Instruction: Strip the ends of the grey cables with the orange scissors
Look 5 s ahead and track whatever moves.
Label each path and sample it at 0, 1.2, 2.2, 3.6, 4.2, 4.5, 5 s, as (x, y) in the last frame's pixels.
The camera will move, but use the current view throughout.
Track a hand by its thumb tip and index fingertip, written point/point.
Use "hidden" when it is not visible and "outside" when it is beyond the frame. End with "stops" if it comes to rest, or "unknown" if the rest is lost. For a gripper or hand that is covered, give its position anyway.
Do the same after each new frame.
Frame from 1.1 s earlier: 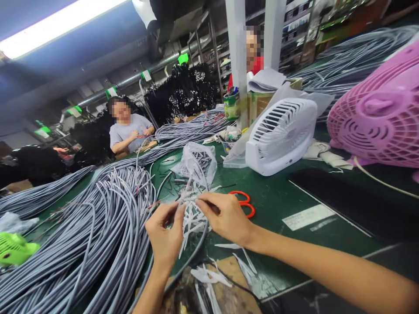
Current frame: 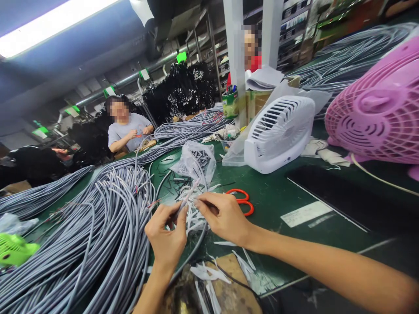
grey cable with stripped end: (179, 208) (179, 210) (172, 212) (183, 209) (182, 212) (184, 213) (188, 217)
thin black tube: hidden hidden hidden hidden (208, 193) (208, 201) (210, 203)
left hand: (184, 207)/(186, 206) (183, 209)/(186, 206) (179, 205)/(183, 208) (189, 209)/(189, 228) (185, 210)/(194, 216) (188, 210)/(192, 209) (189, 212)/(191, 215)
right hand: (196, 200)/(195, 209) (196, 200)/(196, 204) (194, 220)/(194, 228) (194, 198)/(190, 195) (192, 198)/(201, 207) (187, 207)/(199, 208) (196, 210)/(199, 212)

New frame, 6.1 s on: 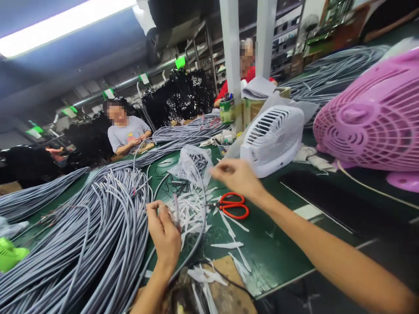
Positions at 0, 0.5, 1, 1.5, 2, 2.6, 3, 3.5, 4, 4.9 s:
grey cable with stripped end: (175, 215) (189, 211) (178, 205) (180, 203) (186, 207) (186, 210) (188, 214) (186, 209) (177, 206) (191, 213)
left hand: (163, 205)/(167, 211) (184, 203)/(192, 210) (180, 205)/(183, 204) (185, 207)/(186, 202) (187, 211)/(190, 203) (190, 214)/(193, 208) (187, 220)/(202, 223) (187, 214)/(185, 216) (177, 209)/(181, 205) (190, 212)/(197, 220)
right hand: (207, 166)/(214, 174) (189, 200)/(198, 203) (197, 188)/(201, 205) (197, 203)/(194, 209) (195, 202)/(200, 210) (195, 200)/(199, 216) (205, 177)/(212, 194) (185, 217)/(190, 198) (217, 169)/(219, 177) (193, 204)/(199, 219)

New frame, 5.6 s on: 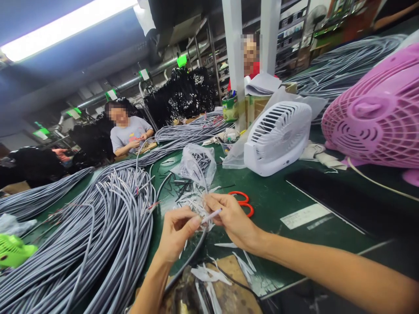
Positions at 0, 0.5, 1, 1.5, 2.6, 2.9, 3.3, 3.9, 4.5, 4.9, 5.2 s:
grey cable with stripped end: (200, 222) (187, 223) (190, 227) (188, 231) (191, 231) (195, 234) (193, 236) (173, 218) (188, 221) (191, 215) (187, 206)
left hand: (201, 218)/(204, 230) (187, 212)/(191, 222) (185, 215)/(190, 219) (192, 212)/(194, 217) (191, 212)/(192, 215) (197, 215)/(197, 218) (197, 218)/(197, 225) (180, 205)/(180, 210) (186, 198)/(187, 208) (185, 203)/(193, 209) (191, 210)/(189, 206)
right hand: (202, 192)/(214, 212) (194, 205)/(209, 223) (193, 198)/(212, 214) (191, 202)/(208, 218) (197, 201)/(209, 221) (198, 205)/(209, 222) (192, 208)/(206, 223) (195, 188)/(208, 202) (188, 218)/(196, 216) (192, 202)/(198, 208) (200, 195)/(214, 202)

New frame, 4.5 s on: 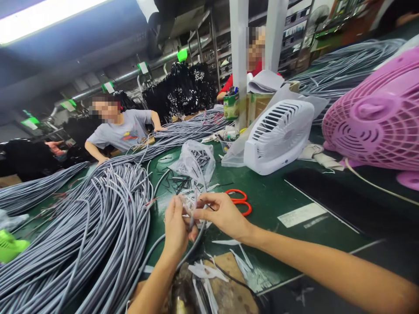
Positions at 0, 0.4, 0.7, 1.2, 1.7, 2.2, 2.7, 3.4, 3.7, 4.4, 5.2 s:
grey cable with stripped end: (187, 218) (191, 213) (187, 203) (188, 206) (185, 204) (187, 205) (188, 204) (189, 205) (189, 204) (191, 208) (198, 211)
left hand: (186, 195)/(186, 205) (185, 200)/(193, 207) (191, 208)/(189, 203) (191, 206)/(192, 207) (186, 201)/(186, 220) (188, 203)/(190, 219) (191, 205)/(193, 211) (191, 207)/(193, 212) (192, 210)/(195, 212) (196, 210)/(191, 218) (201, 209)/(201, 217)
right hand: (188, 215)/(196, 213) (193, 199)/(198, 206) (201, 192)/(214, 199) (204, 215)/(198, 223) (199, 203)/(200, 218) (199, 203)/(203, 220) (201, 202)/(209, 221) (201, 203)/(212, 222) (203, 217)/(210, 234) (193, 206)/(193, 206) (200, 200)/(206, 211)

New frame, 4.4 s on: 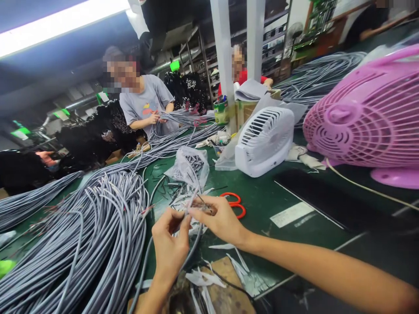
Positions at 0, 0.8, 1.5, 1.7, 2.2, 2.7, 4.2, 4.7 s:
grey cable with stripped end: (185, 214) (192, 216) (191, 218) (191, 217) (188, 228) (187, 218) (181, 211) (181, 214)
thin black tube: (203, 201) (211, 208) (207, 207) (207, 207) (208, 210) (207, 214) (218, 201) (203, 216)
left hand: (191, 216)/(186, 224) (195, 215)/(196, 223) (197, 219)/(195, 219) (194, 214)/(195, 222) (187, 209)/(191, 220) (191, 214)/(195, 218) (184, 214)/(183, 211) (184, 216)/(187, 207)
right hand: (187, 211)/(187, 212) (194, 206)/(200, 216) (193, 205)/(195, 213) (191, 207)/(191, 212) (191, 211)/(194, 214) (188, 220)/(188, 204) (206, 197)/(205, 201) (192, 215)/(187, 220)

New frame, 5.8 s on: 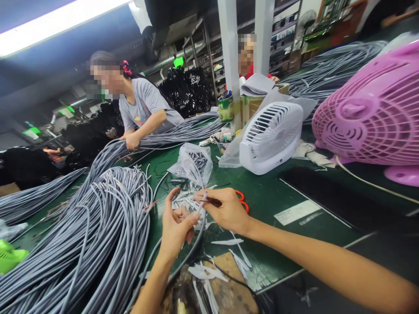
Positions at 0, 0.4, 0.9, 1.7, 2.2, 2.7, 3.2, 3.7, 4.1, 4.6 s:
grey cable with stripped end: (194, 215) (187, 220) (184, 222) (186, 215) (180, 213) (173, 207) (175, 211) (170, 217) stops
thin black tube: (213, 201) (220, 226) (214, 221) (207, 214) (208, 208) (208, 203) (211, 196) (209, 200) (210, 203) (205, 206)
left hand: (198, 210)/(181, 189) (190, 204)/(190, 215) (184, 201)/(183, 215) (182, 208)/(191, 208) (188, 202)/(189, 207) (184, 205)/(185, 211) (188, 209)/(189, 216) (194, 211)/(191, 213) (197, 213)/(193, 214) (191, 211)/(190, 216)
right hand: (199, 200)/(191, 203) (200, 206)/(201, 204) (192, 216)/(192, 226) (193, 211)/(194, 223) (193, 244)/(205, 263) (195, 205)/(193, 203) (193, 202)/(190, 200) (195, 206)/(190, 199) (196, 207)/(190, 202) (200, 213)/(188, 202)

